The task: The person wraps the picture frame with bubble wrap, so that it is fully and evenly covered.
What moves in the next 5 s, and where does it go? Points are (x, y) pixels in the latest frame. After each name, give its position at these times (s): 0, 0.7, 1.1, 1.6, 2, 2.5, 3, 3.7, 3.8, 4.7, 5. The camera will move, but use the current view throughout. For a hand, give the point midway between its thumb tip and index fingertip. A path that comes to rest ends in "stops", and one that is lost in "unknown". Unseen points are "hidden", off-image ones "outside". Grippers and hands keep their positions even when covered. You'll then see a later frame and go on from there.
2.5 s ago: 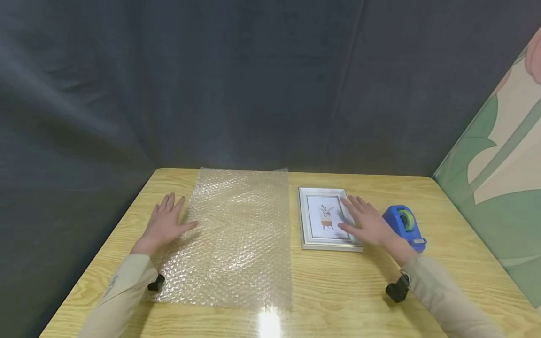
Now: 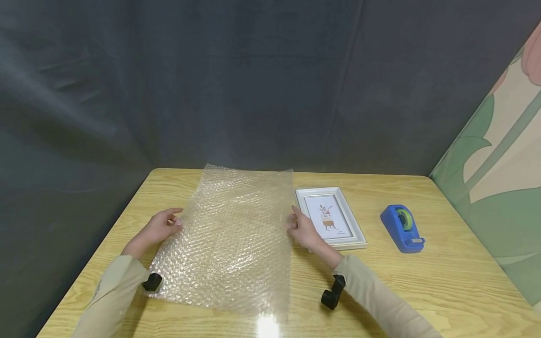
white picture frame: (327, 217) (327, 217) (327, 217) (327, 217) (327, 217) (327, 217) (327, 217) (327, 217) (327, 217) (327, 217) (332, 197)
left hand: (188, 218) (188, 218) (178, 230) (174, 241) (169, 237) (168, 237) (168, 236) (170, 230) (177, 222) (314, 204) (321, 211)
right hand: (298, 218) (299, 217) (300, 213) (298, 214) (297, 220) (299, 214) (298, 213) (300, 213) (303, 212) (346, 188) (347, 193)

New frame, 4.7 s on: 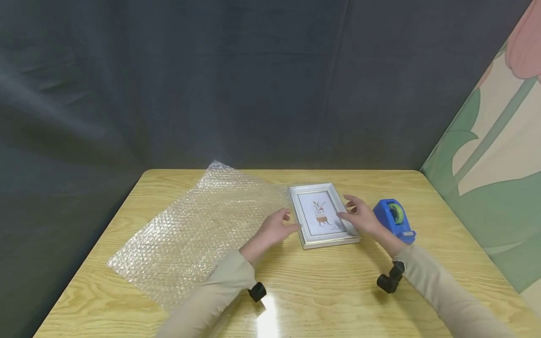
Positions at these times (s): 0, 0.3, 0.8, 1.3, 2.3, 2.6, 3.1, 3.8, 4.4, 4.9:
white picture frame: (320, 214) (320, 214) (324, 219) (326, 221) (328, 211) (315, 207) (280, 206) (230, 211) (220, 220) (216, 223)
left hand: (302, 218) (311, 227) (312, 235) (314, 232) (312, 216) (297, 212) (260, 213) (210, 219) (199, 229) (196, 233)
right hand: (348, 205) (351, 211) (354, 219) (355, 221) (361, 213) (349, 210) (314, 211) (266, 215) (253, 223) (249, 228)

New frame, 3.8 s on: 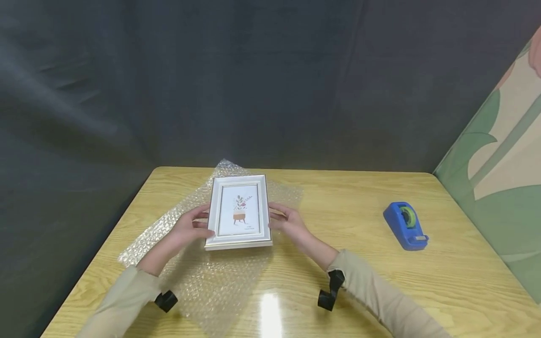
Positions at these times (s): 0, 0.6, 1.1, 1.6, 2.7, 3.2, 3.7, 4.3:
white picture frame: (239, 210) (228, 219) (224, 222) stops
left hand: (218, 218) (208, 227) (205, 231) (205, 234) (201, 240) (200, 234) (203, 225) (204, 226)
right hand: (275, 215) (261, 223) (257, 227) (257, 230) (250, 238) (252, 247) (246, 294) (230, 283)

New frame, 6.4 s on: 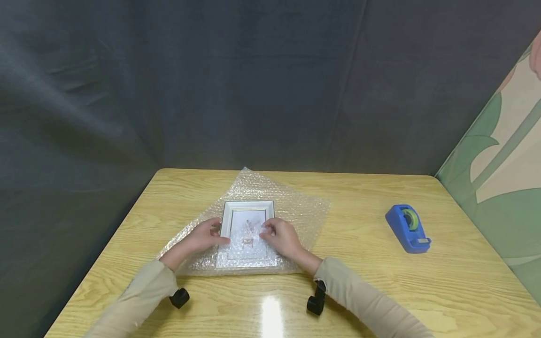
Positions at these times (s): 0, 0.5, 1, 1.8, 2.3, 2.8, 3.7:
right hand: (268, 232) (268, 232) (273, 229) (284, 202) (288, 185) (285, 188) (269, 184)

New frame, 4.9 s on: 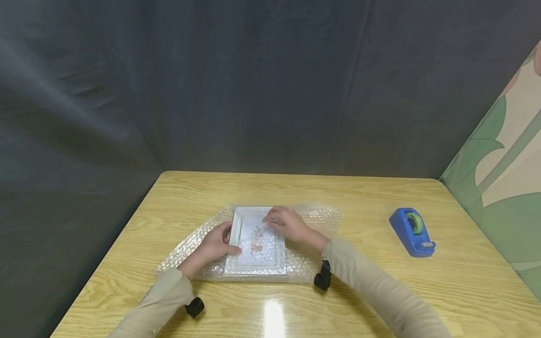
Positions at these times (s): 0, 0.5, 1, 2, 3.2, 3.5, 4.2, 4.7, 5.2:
left hand: (244, 237) (243, 237) (246, 232) (263, 234) (262, 235) unknown
right hand: (271, 223) (271, 231) (272, 234) (273, 230) (346, 211) (348, 207) (336, 212) (306, 202) (278, 209)

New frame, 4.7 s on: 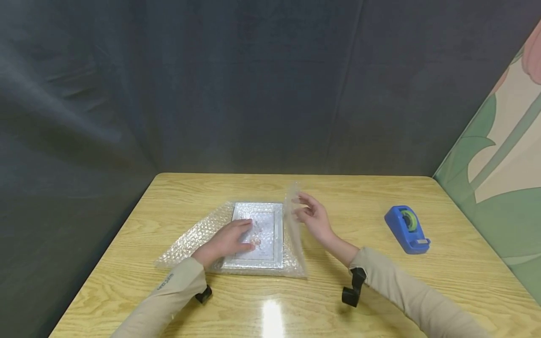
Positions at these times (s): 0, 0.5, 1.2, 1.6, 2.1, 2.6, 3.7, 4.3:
right hand: (302, 202) (274, 209) (263, 224) (261, 227) (260, 231) (276, 214) (271, 224) (271, 226)

